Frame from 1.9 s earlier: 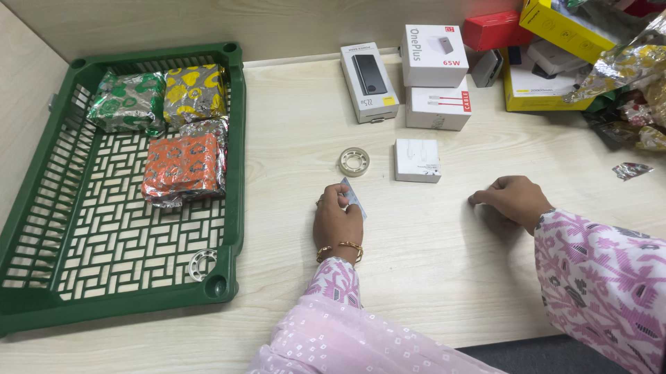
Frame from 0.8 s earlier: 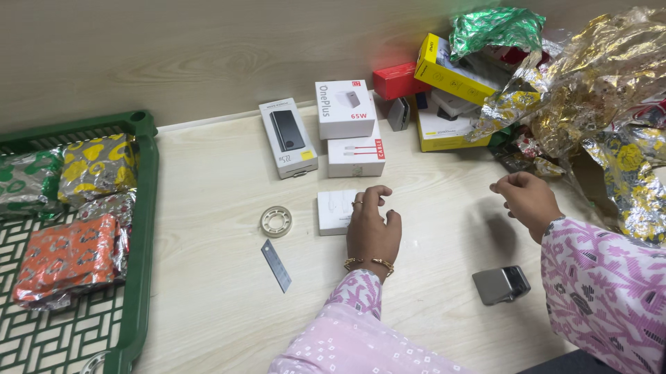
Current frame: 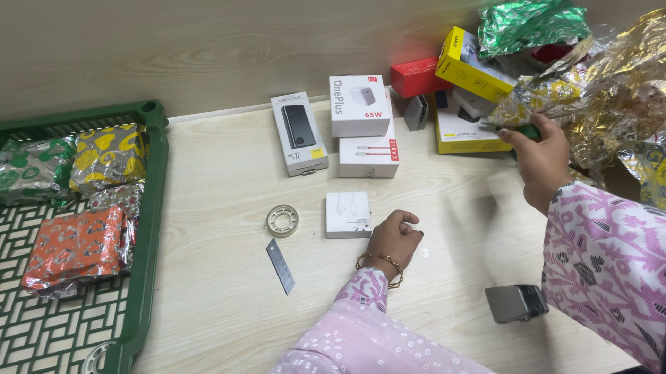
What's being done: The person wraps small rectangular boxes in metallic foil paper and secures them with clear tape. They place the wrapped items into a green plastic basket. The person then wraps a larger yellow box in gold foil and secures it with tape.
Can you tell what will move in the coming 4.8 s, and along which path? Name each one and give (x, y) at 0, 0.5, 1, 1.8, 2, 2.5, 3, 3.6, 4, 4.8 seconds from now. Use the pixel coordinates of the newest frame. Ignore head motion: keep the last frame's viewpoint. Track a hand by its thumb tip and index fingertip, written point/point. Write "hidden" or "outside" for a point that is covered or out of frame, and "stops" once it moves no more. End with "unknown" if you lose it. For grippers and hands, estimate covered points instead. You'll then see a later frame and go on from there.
yellow-patterned silver foil sheet: (536, 101) (523, 89) (469, 194) (616, 236) (603, 223) (491, 197) (362, 148) (352, 166) (352, 163) (328, 165)
crumpled green foil sheet: (531, 27) (536, 26) (475, 98) (448, 66) stops
left hand: (419, 236)/(415, 225) (437, 231)/(426, 218) (452, 161)/(441, 172) (541, 136)/(526, 144) (571, 168)/(554, 166) (470, 196)/(466, 157) (342, 124)/(342, 142) (318, 152)/(310, 151) (295, 158)/(296, 151) (278, 177)/(270, 179)
right hand: (501, 131)/(527, 112) (513, 133)/(533, 104) (470, 215)/(471, 205) (640, 234)/(654, 225) (637, 223)/(643, 215) (512, 147)/(499, 157) (420, 118)/(396, 139) (364, 160)/(359, 162) (364, 162)/(355, 168) (322, 161)/(338, 223)

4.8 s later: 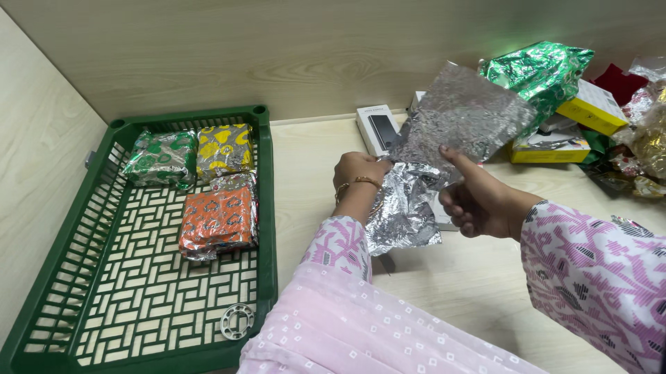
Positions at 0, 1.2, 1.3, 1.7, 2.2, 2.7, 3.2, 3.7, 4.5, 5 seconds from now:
yellow-patterned silver foil sheet: (437, 158) (450, 207) (449, 210) (444, 201) (430, 204) (432, 202) (438, 210) (427, 198) (441, 185) (430, 190)
left hand: (390, 166)/(380, 169) (420, 177)/(416, 169) (424, 174)/(419, 169) (425, 163)/(417, 169) (428, 162)/(422, 165) (432, 164)/(431, 165) (435, 157)/(434, 164) (437, 155)/(430, 160) (415, 144)/(410, 146) (379, 143)/(374, 147)
right hand: (446, 151)/(458, 202) (435, 171)/(435, 172) (436, 172)/(436, 178) (434, 167)/(435, 174) (445, 162)/(453, 150) (447, 157)/(440, 165) (457, 154)/(445, 161) (455, 153)/(450, 159) (492, 144)/(482, 152) (501, 167)/(494, 164)

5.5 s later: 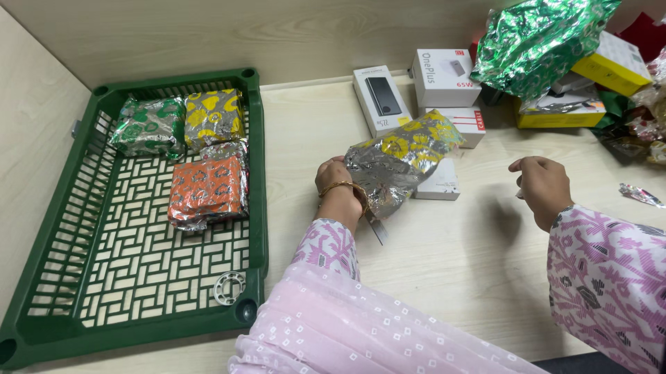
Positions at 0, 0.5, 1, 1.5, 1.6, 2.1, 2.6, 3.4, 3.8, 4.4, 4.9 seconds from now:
yellow-patterned silver foil sheet: (401, 161) (397, 191) (401, 181) (439, 205) (454, 200) (469, 222) (451, 203) (455, 203) (457, 218) (476, 191) (488, 207)
small white box: (438, 180) (438, 180) (438, 180) (508, 168) (545, 145) (477, 194) (476, 183) (474, 185) (472, 185) (451, 217) (465, 198)
left hand: (339, 170)/(343, 155) (347, 181)/(356, 186) (362, 206)/(360, 197) (408, 198)/(396, 187) (423, 202)/(405, 173) (438, 226)/(387, 180) (417, 185)/(397, 172) (439, 234)/(446, 234) (434, 269)/(424, 266) (411, 235)/(398, 208) (389, 207)/(380, 212)
right hand: (525, 163)/(511, 170) (505, 180)/(537, 152) (461, 213)/(461, 165) (493, 185)/(521, 160) (516, 153)/(555, 132) (463, 214)/(486, 177) (457, 201)/(492, 170) (456, 205)/(491, 171) (456, 204)/(492, 171) (442, 241)/(463, 199) (449, 214)/(483, 187)

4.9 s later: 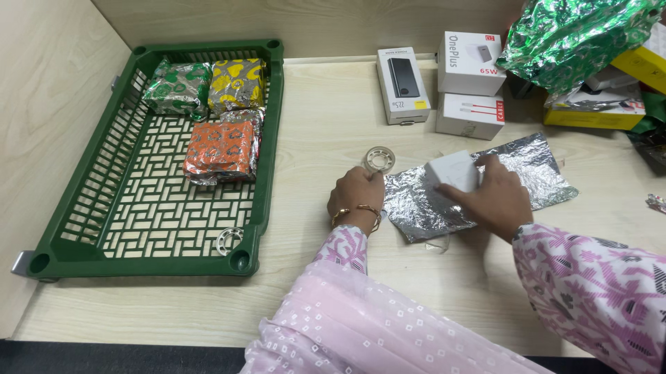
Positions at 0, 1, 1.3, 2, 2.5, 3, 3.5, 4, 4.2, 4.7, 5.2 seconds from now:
yellow-patterned silver foil sheet: (479, 187) (494, 186) (498, 183) (510, 181) (511, 178) (510, 179) (508, 178) (508, 178) (507, 179) (511, 177) (516, 177)
small white box: (454, 173) (433, 184) (440, 181) (459, 183) (457, 179) (456, 180) (455, 180) (458, 178) (456, 178) (464, 179) (464, 179)
left hand: (381, 177)/(374, 182) (391, 179)/(377, 175) (389, 172)/(384, 178) (434, 166)/(425, 164) (438, 194)/(418, 180) (436, 192)/(412, 181) (432, 190)/(421, 172) (438, 184)/(433, 179) (443, 186)/(436, 184) (438, 182)/(444, 182) (444, 186)/(445, 189)
right hand: (441, 191)/(483, 170) (442, 213)/(436, 185) (449, 208)/(445, 183) (467, 203)/(456, 176) (464, 209)/(455, 185) (465, 212)/(455, 186) (463, 212)/(453, 185) (464, 212)/(455, 185) (464, 212)/(456, 183) (458, 195)/(454, 188) (470, 183)/(462, 190)

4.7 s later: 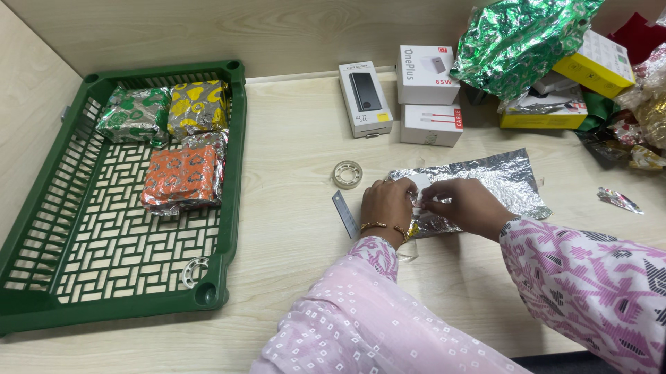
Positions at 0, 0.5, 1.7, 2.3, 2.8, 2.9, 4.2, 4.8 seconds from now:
yellow-patterned silver foil sheet: (475, 185) (479, 184) (479, 188) (477, 189) (475, 190) (472, 190) (456, 198) (446, 185)
left hand: (407, 195)/(413, 194) (413, 198)/(415, 201) (415, 193)/(420, 194) (420, 198)/(422, 200) (415, 185)/(412, 169) (403, 184)/(390, 172) (403, 192)/(369, 181) (406, 204)/(410, 194)
right hand: (427, 206)/(423, 199) (437, 193)/(431, 201) (443, 190)/(445, 199) (444, 193)/(448, 197) (435, 197)/(443, 199) (436, 196)/(442, 199) (497, 194)/(520, 170) (460, 151)/(468, 137)

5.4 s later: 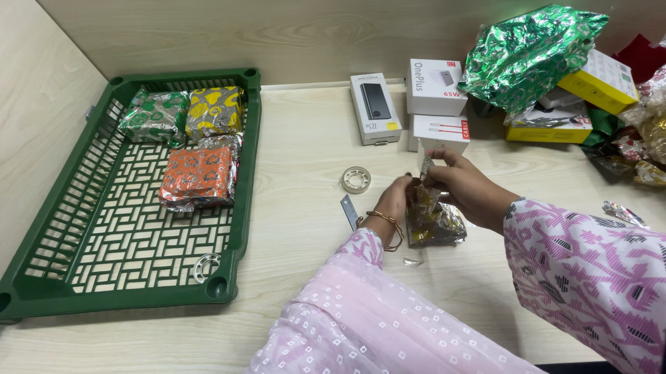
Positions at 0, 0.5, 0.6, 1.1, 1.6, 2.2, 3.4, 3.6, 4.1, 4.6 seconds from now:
yellow-patterned silver foil sheet: (434, 211) (424, 204) (422, 201) (413, 204) (423, 208) (418, 207) (425, 183) (432, 182) (432, 180) (439, 196)
left hand: (423, 177)/(428, 182) (426, 202)/(422, 194) (418, 201)/(414, 193) (391, 208)/(376, 205) (415, 196)/(412, 182) (411, 212)/(397, 194) (427, 173)/(422, 168) (431, 176)/(420, 166) (408, 159)/(393, 160) (438, 210)/(436, 184)
right hand: (428, 172)/(424, 159) (443, 174)/(432, 159) (445, 174)/(433, 160) (436, 201)/(433, 184) (447, 213)/(434, 191) (443, 212)/(439, 196) (453, 178)/(445, 167) (457, 170)/(440, 171) (444, 181)/(438, 176) (446, 210)/(444, 192)

